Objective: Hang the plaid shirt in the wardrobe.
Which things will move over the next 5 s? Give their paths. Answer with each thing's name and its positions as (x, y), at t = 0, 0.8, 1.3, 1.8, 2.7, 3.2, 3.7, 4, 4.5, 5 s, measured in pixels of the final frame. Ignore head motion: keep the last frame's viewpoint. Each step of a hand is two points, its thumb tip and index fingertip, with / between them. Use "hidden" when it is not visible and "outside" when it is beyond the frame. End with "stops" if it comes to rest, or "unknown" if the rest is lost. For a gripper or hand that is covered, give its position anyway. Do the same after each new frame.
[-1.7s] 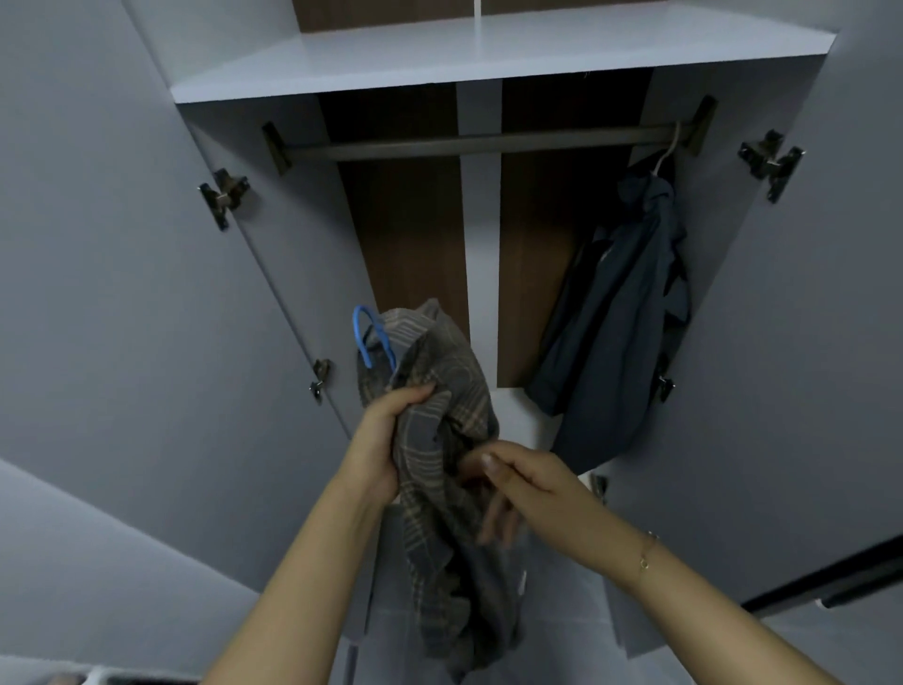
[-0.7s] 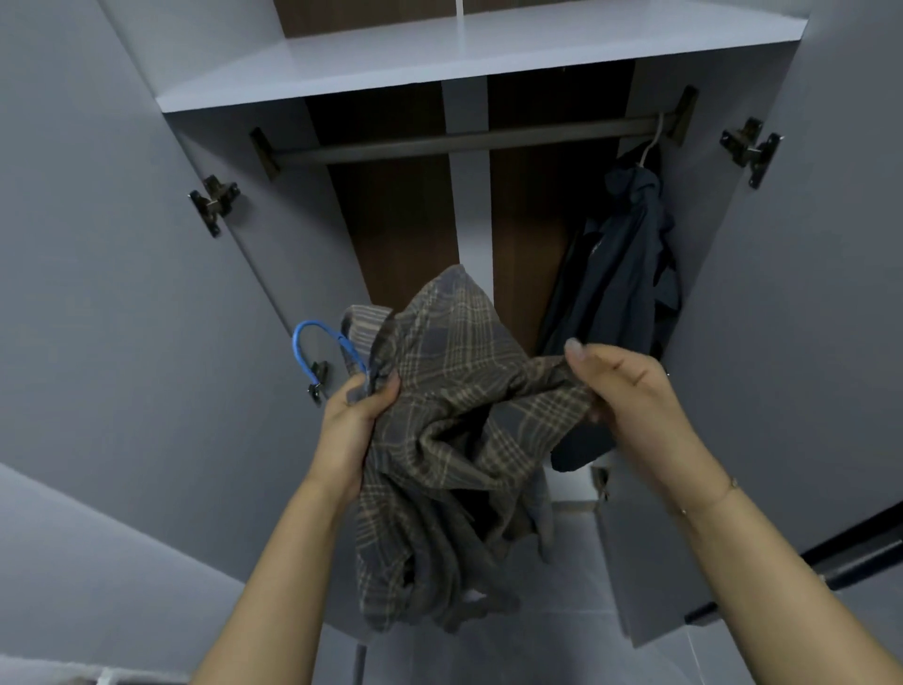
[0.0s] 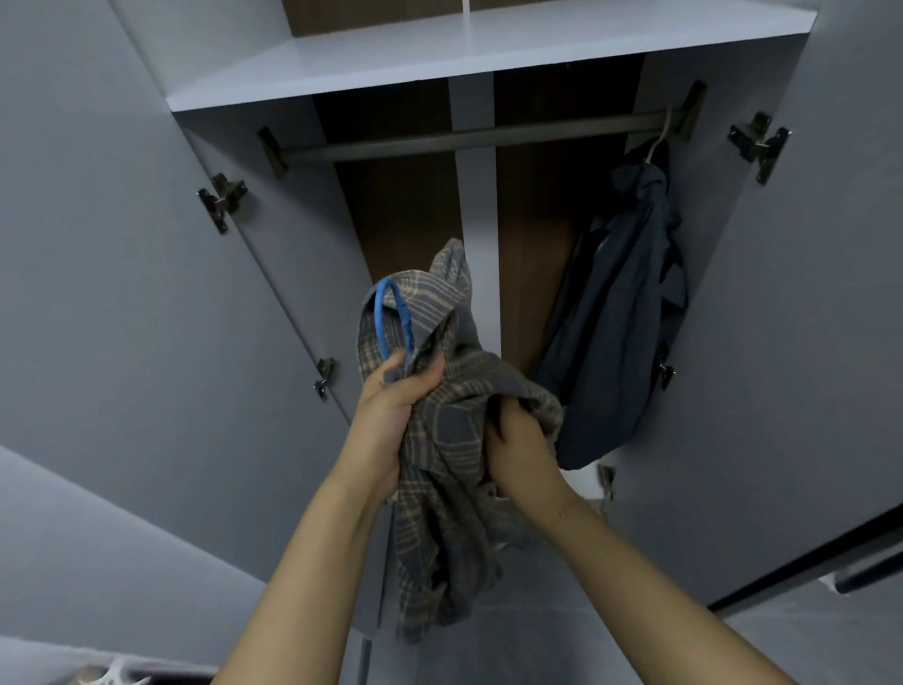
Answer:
grey plaid shirt: (449, 424) (457, 445) (456, 412) (451, 460) (446, 424) (453, 448) (485, 445) (491, 428) (451, 404) (453, 455)
blue plastic hanger: (399, 343) (350, 368) (397, 347) (408, 389) (412, 366) (429, 364) (369, 403) (388, 381) (326, 460) (406, 372)
left hand: (443, 362)/(451, 342) (395, 376)/(396, 374) (439, 357)/(444, 346) (458, 391)/(453, 397) (455, 394)/(451, 390) (464, 401)/(459, 395) (424, 401)/(425, 409) (423, 371)/(431, 379) (371, 442)/(386, 443) (426, 376)/(461, 380)
right hand: (477, 408)/(464, 400) (589, 413)/(589, 434) (504, 429)/(503, 421) (463, 408)/(465, 399) (477, 431)/(475, 421) (478, 437)/(483, 457) (574, 351)/(544, 331) (567, 326)/(558, 341) (721, 194)/(706, 193) (494, 372)/(486, 398)

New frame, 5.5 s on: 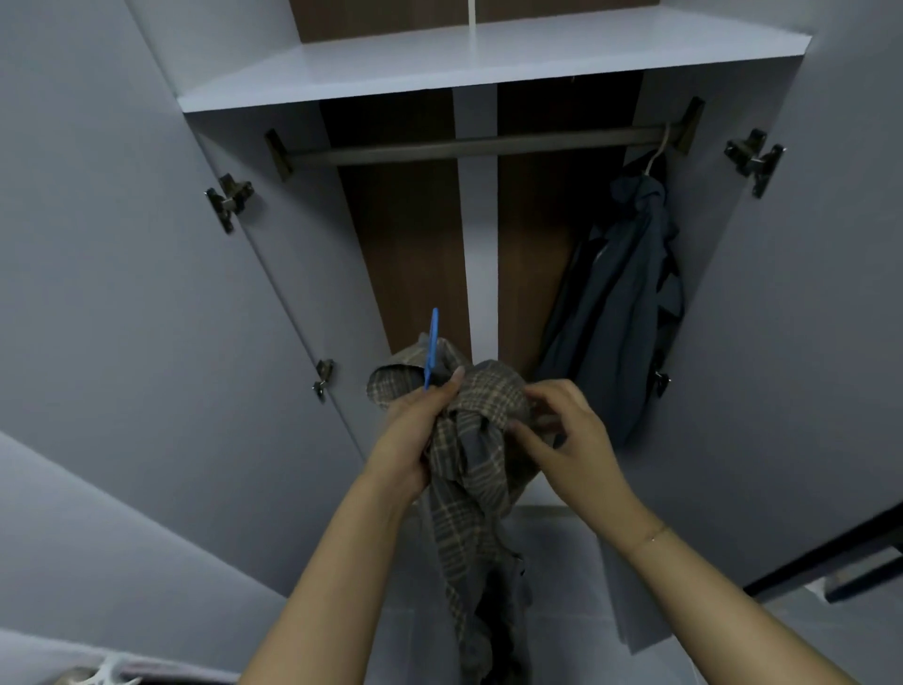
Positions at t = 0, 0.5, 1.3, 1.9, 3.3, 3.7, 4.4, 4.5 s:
grey plaid shirt: (468, 466) (468, 471) (453, 453) (466, 476) (486, 417) (425, 467) (415, 451) (414, 458)
blue plastic hanger: (430, 363) (420, 389) (418, 362) (450, 383) (435, 373) (395, 392) (382, 360) (386, 364)
left hand: (465, 375)/(479, 387) (472, 452)/(456, 425) (453, 397)/(460, 386) (485, 423)/(461, 435) (500, 402)/(496, 420) (419, 416)/(421, 419) (412, 379)/(412, 388) (415, 384)/(419, 389)
right hand: (505, 422)/(510, 402) (560, 335)/(561, 375) (544, 323)/(528, 324) (477, 480)/(477, 476) (528, 276)/(530, 248) (579, 309)/(557, 305) (454, 408)/(434, 440) (439, 419)/(424, 446)

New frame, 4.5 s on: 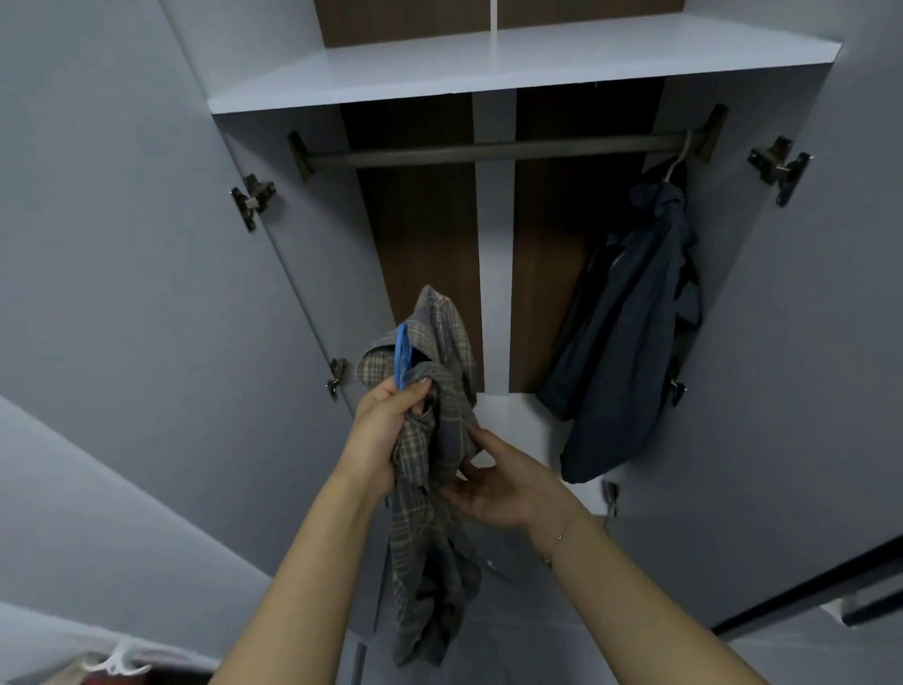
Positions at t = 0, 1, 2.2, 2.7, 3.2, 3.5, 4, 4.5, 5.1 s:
grey plaid shirt: (427, 459) (411, 486) (434, 466) (440, 430) (445, 447) (442, 445) (441, 441) (432, 444) (393, 479)
blue plastic hanger: (402, 364) (366, 390) (367, 390) (363, 380) (378, 395) (370, 394) (393, 363) (391, 338) (333, 363)
left hand: (431, 385)/(434, 390) (386, 415)/(374, 425) (398, 414)/(385, 422) (393, 400)/(383, 410) (407, 415)/(394, 429) (401, 411)/(393, 420) (420, 386)/(411, 402) (418, 365)/(411, 375) (371, 385)/(355, 395)
right hand: (453, 420)/(437, 447) (520, 466)/(519, 476) (603, 426)/(597, 412) (617, 394)/(622, 400) (582, 391)/(575, 378) (587, 387)/(626, 406) (547, 428)/(572, 428) (522, 438)/(523, 458) (639, 398)/(636, 418)

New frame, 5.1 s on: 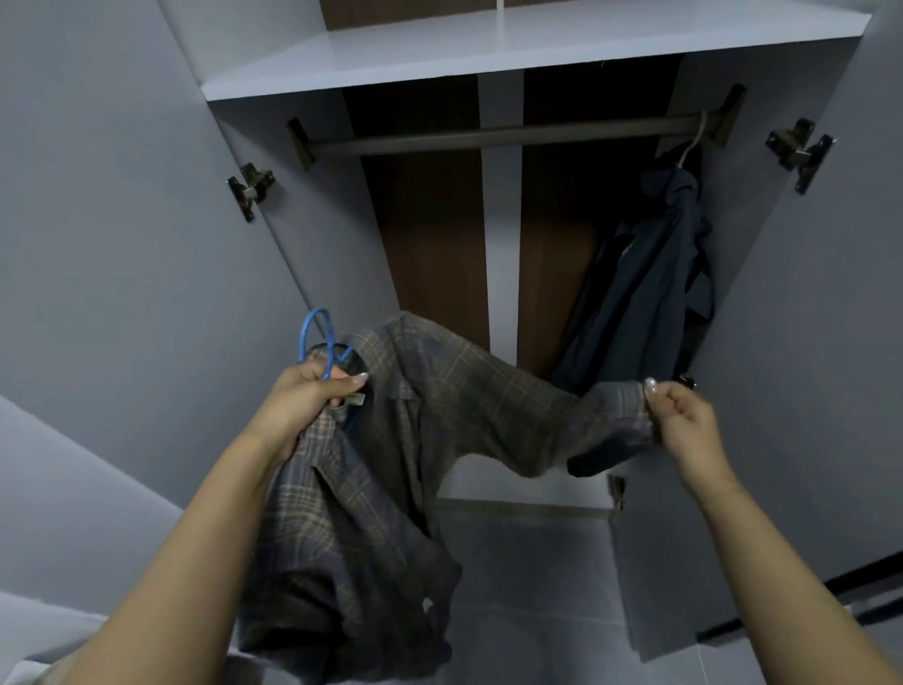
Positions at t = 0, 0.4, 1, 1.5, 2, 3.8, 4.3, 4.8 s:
grey plaid shirt: (388, 473) (373, 472) (440, 469) (467, 461) (435, 459) hidden (492, 517) (495, 495)
blue plastic hanger: (327, 356) (414, 349) (428, 344) (487, 330) (479, 345) hidden (671, 428) (571, 467)
left hand: (366, 379)/(350, 389) (425, 381)/(417, 384) (337, 401)/(302, 385) (371, 368)/(376, 365) (338, 290)/(349, 300) unknown
right hand: (643, 394)/(639, 414) (450, 385)/(450, 324) (438, 352)/(439, 355) (483, 342)/(492, 350) (484, 351)/(495, 370) unknown

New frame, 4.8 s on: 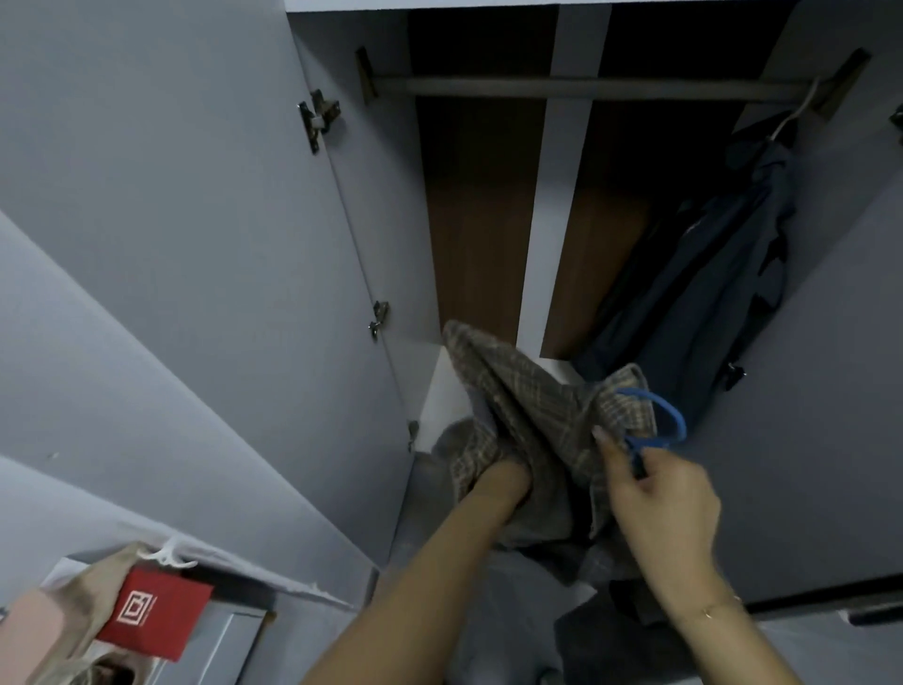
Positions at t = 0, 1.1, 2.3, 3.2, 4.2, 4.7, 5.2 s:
grey plaid shirt: (557, 459) (511, 453) (530, 434) (528, 435) (508, 425) (500, 433) (507, 448)
blue plastic hanger: (652, 439) (586, 401) (594, 369) (596, 347) (548, 435) (512, 451) (572, 427)
left hand: (513, 420)/(510, 433) (489, 343)/(500, 347) (504, 361)/(463, 383) (440, 320)/(477, 327) unknown
right hand: (593, 439)/(640, 500) (521, 412)/(508, 422) (541, 388)/(533, 373) (541, 386)/(557, 385) (511, 439)/(517, 435) (504, 424)/(504, 434) (533, 423)/(550, 450)

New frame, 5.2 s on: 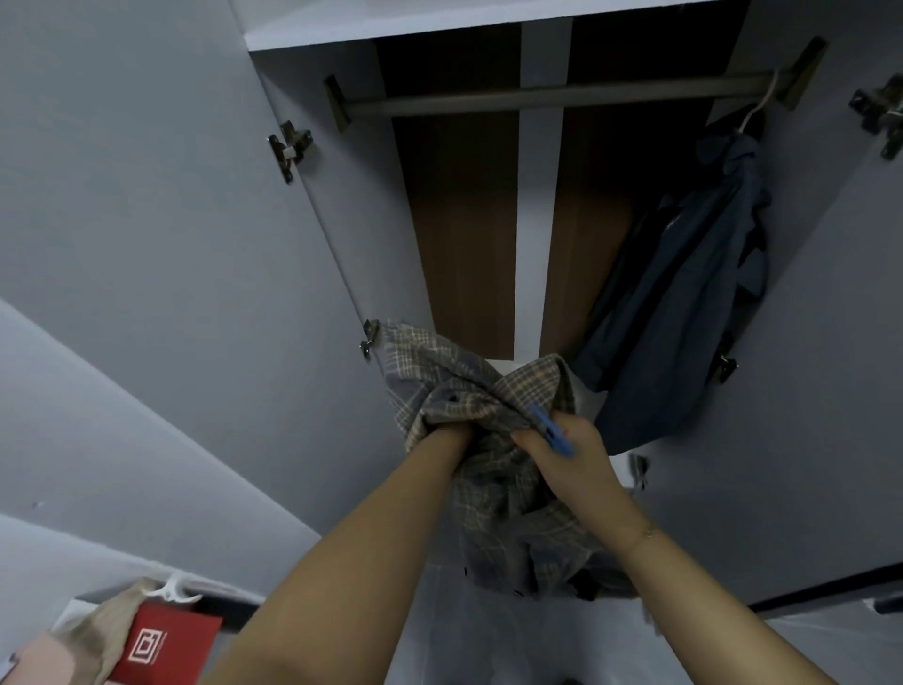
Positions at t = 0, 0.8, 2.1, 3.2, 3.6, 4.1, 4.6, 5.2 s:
grey plaid shirt: (494, 459) (510, 506) (598, 439) (524, 32) (526, 74) (539, 51) (552, 55) (543, 45)
blue plastic hanger: (555, 434) (569, 400) (582, 317) outside outside stops
left hand: (462, 411)/(453, 422) (463, 485)/(474, 452) (516, 370)/(464, 310) outside outside outside outside outside
right hand: (515, 433)/(532, 459) (562, 408)/(553, 417) (550, 329)/(561, 345) outside outside outside outside outside

